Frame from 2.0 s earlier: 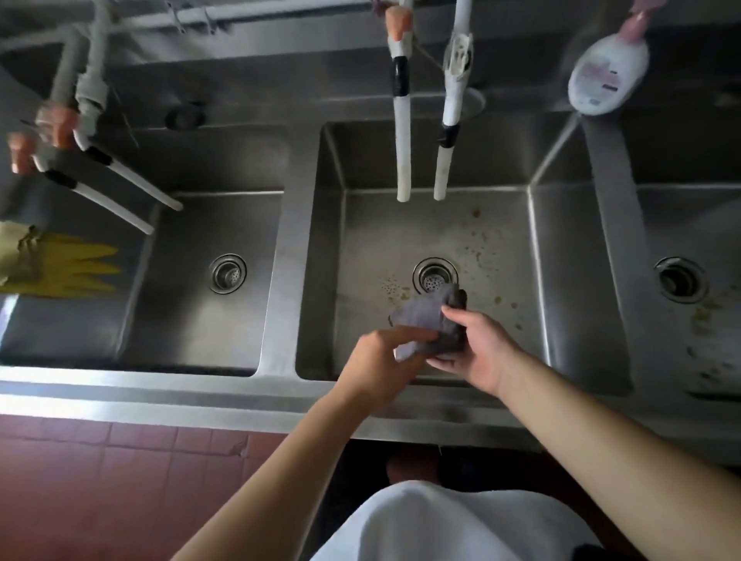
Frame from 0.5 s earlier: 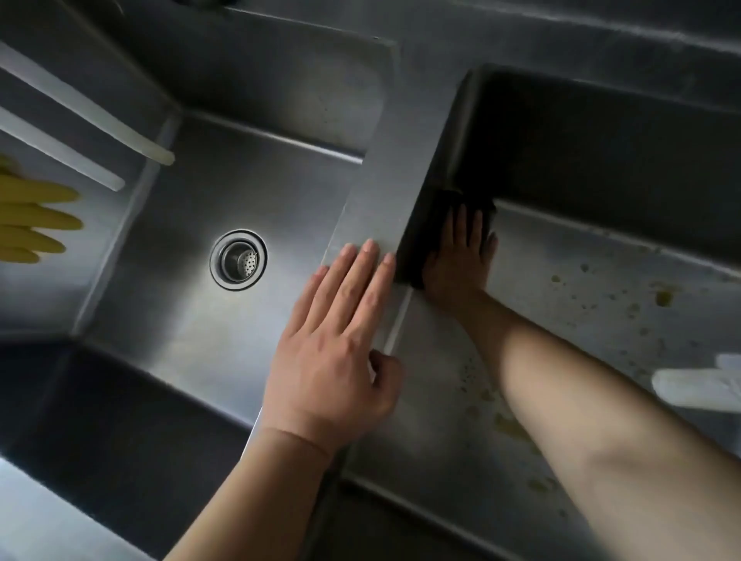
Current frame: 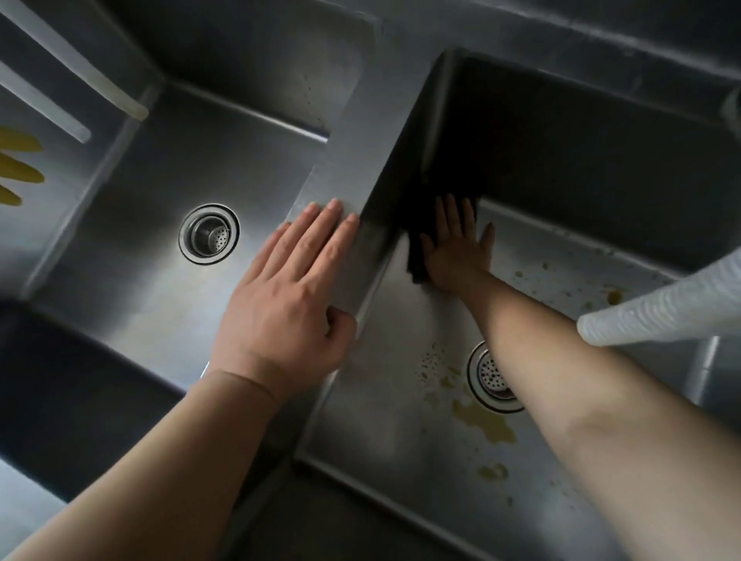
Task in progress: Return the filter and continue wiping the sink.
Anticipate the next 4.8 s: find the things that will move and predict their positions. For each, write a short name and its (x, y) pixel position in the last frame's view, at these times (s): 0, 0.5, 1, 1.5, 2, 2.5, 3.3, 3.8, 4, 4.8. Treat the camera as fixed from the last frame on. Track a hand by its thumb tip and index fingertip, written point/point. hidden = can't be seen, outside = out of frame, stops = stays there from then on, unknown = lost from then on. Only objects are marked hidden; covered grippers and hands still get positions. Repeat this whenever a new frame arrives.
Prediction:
dark grey cleaning cloth: (440, 226) (494, 272) (541, 248) (680, 320) (661, 390) (549, 354) (413, 345) (402, 348) (419, 303) (481, 508)
left hand: (335, 314)/(348, 216) (383, 370)/(408, 281) (389, 410)/(378, 363) (393, 415)/(376, 366) (394, 417)/(377, 365) (386, 416)/(379, 362) (368, 369)/(368, 326) (379, 369)/(379, 340) (404, 332)/(422, 315) (386, 466)/(413, 442)
right hand: (426, 231)/(442, 198) (489, 291)/(504, 253) (532, 266)/(546, 232) (646, 328)/(688, 307) (618, 401)/(661, 380) (526, 382)/(541, 344) (397, 383)/(397, 339) (398, 387)/(389, 348) (394, 331)/(403, 292) outside/(467, 525)

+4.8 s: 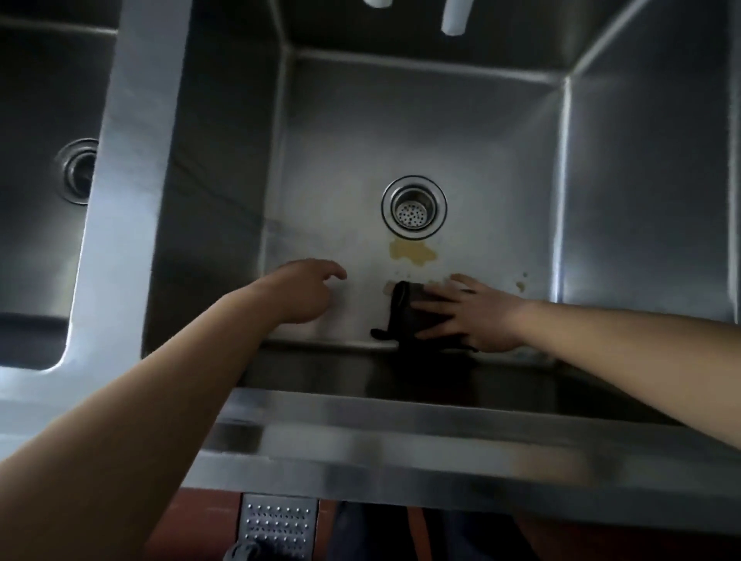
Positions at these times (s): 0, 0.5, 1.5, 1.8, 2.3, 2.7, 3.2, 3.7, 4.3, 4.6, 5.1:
dark grey cleaning cloth: (424, 315) (448, 314) (329, 175) (357, 229) (367, 289) (465, 301) (527, 236) (520, 184) (539, 205) (539, 123) (499, 96)
left hand: (323, 291)/(345, 272) (425, 341)/(471, 342) (374, 200)/(349, 159) (399, 281)/(381, 229) (357, 328)/(387, 296) (455, 344)/(482, 321) (518, 275)/(535, 257) (526, 224)/(531, 190) (531, 235)/(549, 205) (547, 156)/(553, 120) (522, 112)/(503, 88)
right hand: (460, 341)/(416, 332) (547, 370)/(537, 349) (548, 377)/(548, 349) (550, 377)/(550, 351) (548, 378)/(555, 334) (692, 310)/outside (701, 270)/outside (700, 275)/(737, 204) (714, 249)/(731, 199) (712, 115)/outside (707, 137)/outside

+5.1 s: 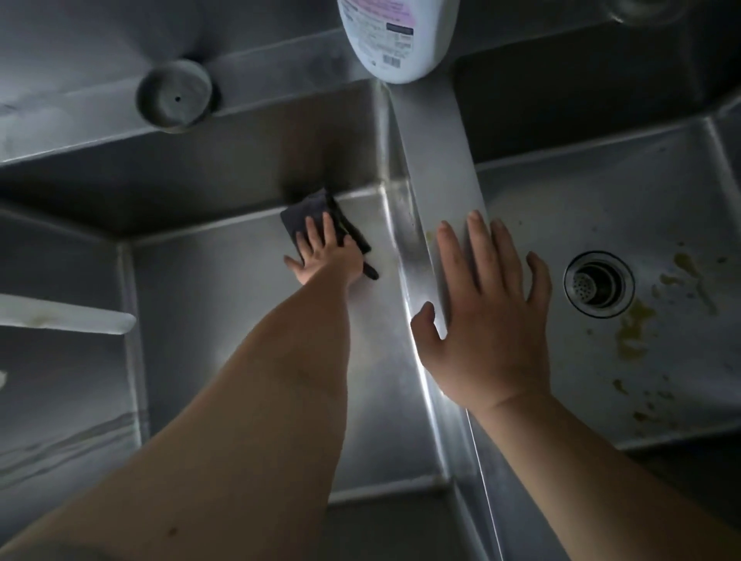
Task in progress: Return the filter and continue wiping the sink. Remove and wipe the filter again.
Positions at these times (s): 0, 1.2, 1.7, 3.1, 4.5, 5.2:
dark grey cleaning cloth: (321, 228) (316, 191) (320, 133) outside (316, 423) (309, 380)
left hand: (345, 238)/(325, 215) (337, 185)/(332, 204) (323, 138)/(332, 116) outside (240, 379)/(238, 355) (252, 359)/(255, 341)
right hand: (432, 307)/(451, 231) (438, 304)/(452, 226) (436, 305)/(449, 227) outside (342, 420)/(335, 423) (287, 394)/(337, 341)

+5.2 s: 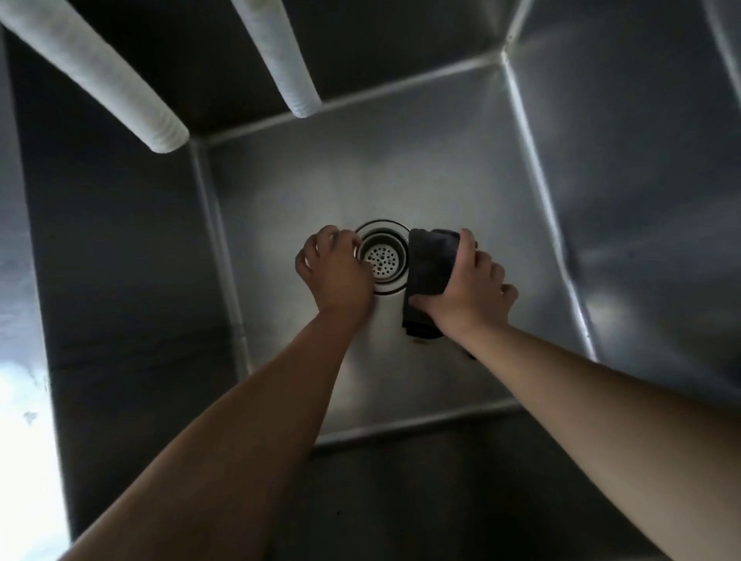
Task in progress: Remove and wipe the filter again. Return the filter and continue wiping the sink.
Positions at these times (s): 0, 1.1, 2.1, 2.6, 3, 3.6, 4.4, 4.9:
dark grey cleaning cloth: (433, 278) (426, 273) (427, 266) (430, 244) (465, 292) (437, 261) (489, 316) (489, 316)
perforated metal drain filter: (381, 258) (376, 259) (374, 239) (386, 230) (407, 259) (393, 249) (372, 238) (374, 258)
left hand: (356, 264)/(357, 245) (365, 253)/(364, 237) (364, 240)/(373, 219) (372, 228)/(384, 220) (390, 285)/(402, 225) (382, 232)/(399, 259) (372, 278)/(358, 227) (344, 323)/(302, 271)
right hand: (408, 295)/(465, 231) (432, 288)/(422, 253) (402, 252)/(393, 214) (416, 238)/(393, 218) (435, 267)/(437, 268) (438, 246)/(404, 231) (369, 252)/(377, 228) (382, 271)/(376, 235)

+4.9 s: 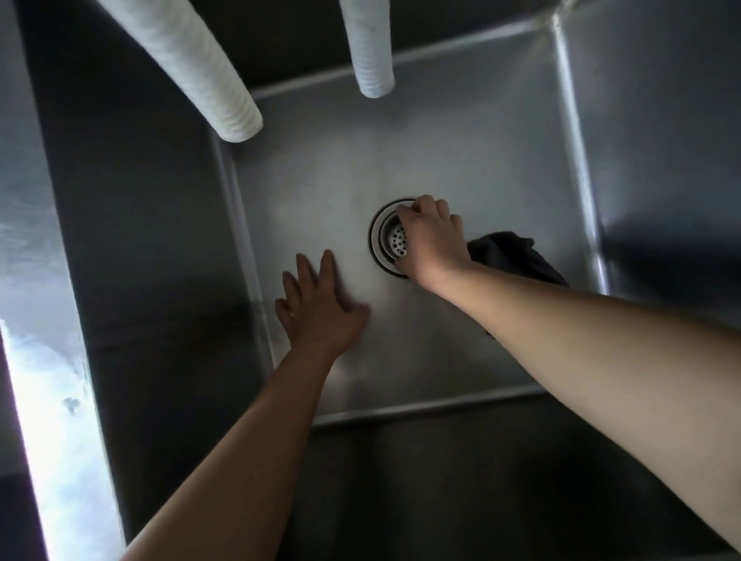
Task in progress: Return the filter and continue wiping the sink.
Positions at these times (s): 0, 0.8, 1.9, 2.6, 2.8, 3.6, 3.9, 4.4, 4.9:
dark grey cleaning cloth: (509, 259) (516, 278) (392, 355) (325, 231) (300, 150) (371, 353) (378, 363) (633, 459) hidden
left hand: (366, 305)/(324, 250) (410, 294)/(401, 263) (309, 368)/(337, 364) (348, 252)/(313, 217) (326, 169)/(278, 152) (364, 325)/(373, 291) (360, 342)/(376, 324) (683, 556)/(740, 471) unknown
right hand: (408, 254)/(402, 215) (513, 279)/(558, 231) (432, 321)/(431, 318) (473, 310)/(477, 251) (496, 319)/(511, 259) (554, 497)/(555, 420) (581, 522)/(577, 438) outside unknown

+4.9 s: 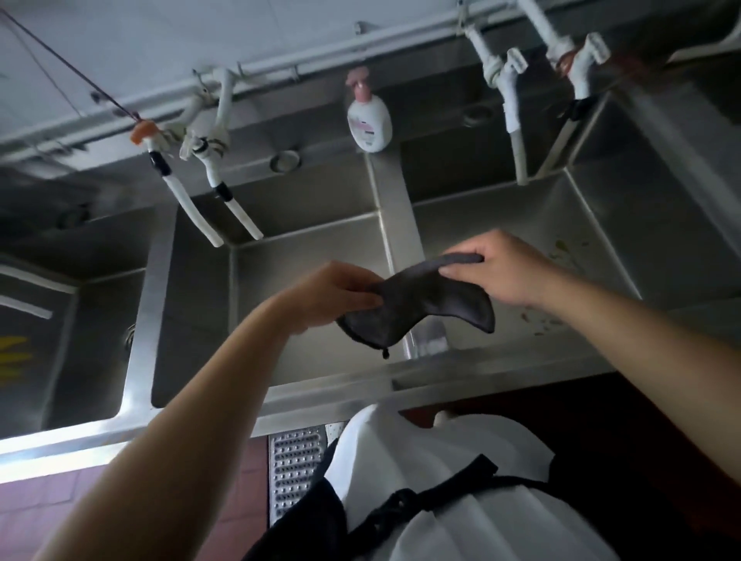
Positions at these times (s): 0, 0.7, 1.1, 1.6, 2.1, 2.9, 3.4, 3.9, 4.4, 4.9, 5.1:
dark grey cleaning cloth: (417, 298) (439, 305) (367, 318) (370, 341) (400, 326) (406, 292) (486, 311) (533, 267) (519, 210) (461, 295) (462, 256)
left hand: (379, 303)/(394, 293) (399, 311)/(391, 266) (354, 294)/(357, 280) (366, 316)/(365, 313) (399, 297)/(404, 309) (398, 270)/(403, 269) (456, 258)/(471, 269) (427, 210)/(405, 184) (419, 215)/(403, 184) stops
right hand: (441, 268)/(439, 275) (446, 300)/(435, 307) (410, 259)/(414, 245) (441, 322)/(460, 311) (439, 321)/(459, 316) (453, 311)/(464, 292) (495, 296)/(487, 285) (536, 249)/(534, 245) (530, 212)/(528, 203) (462, 322)/(450, 306) (454, 280)/(450, 263)

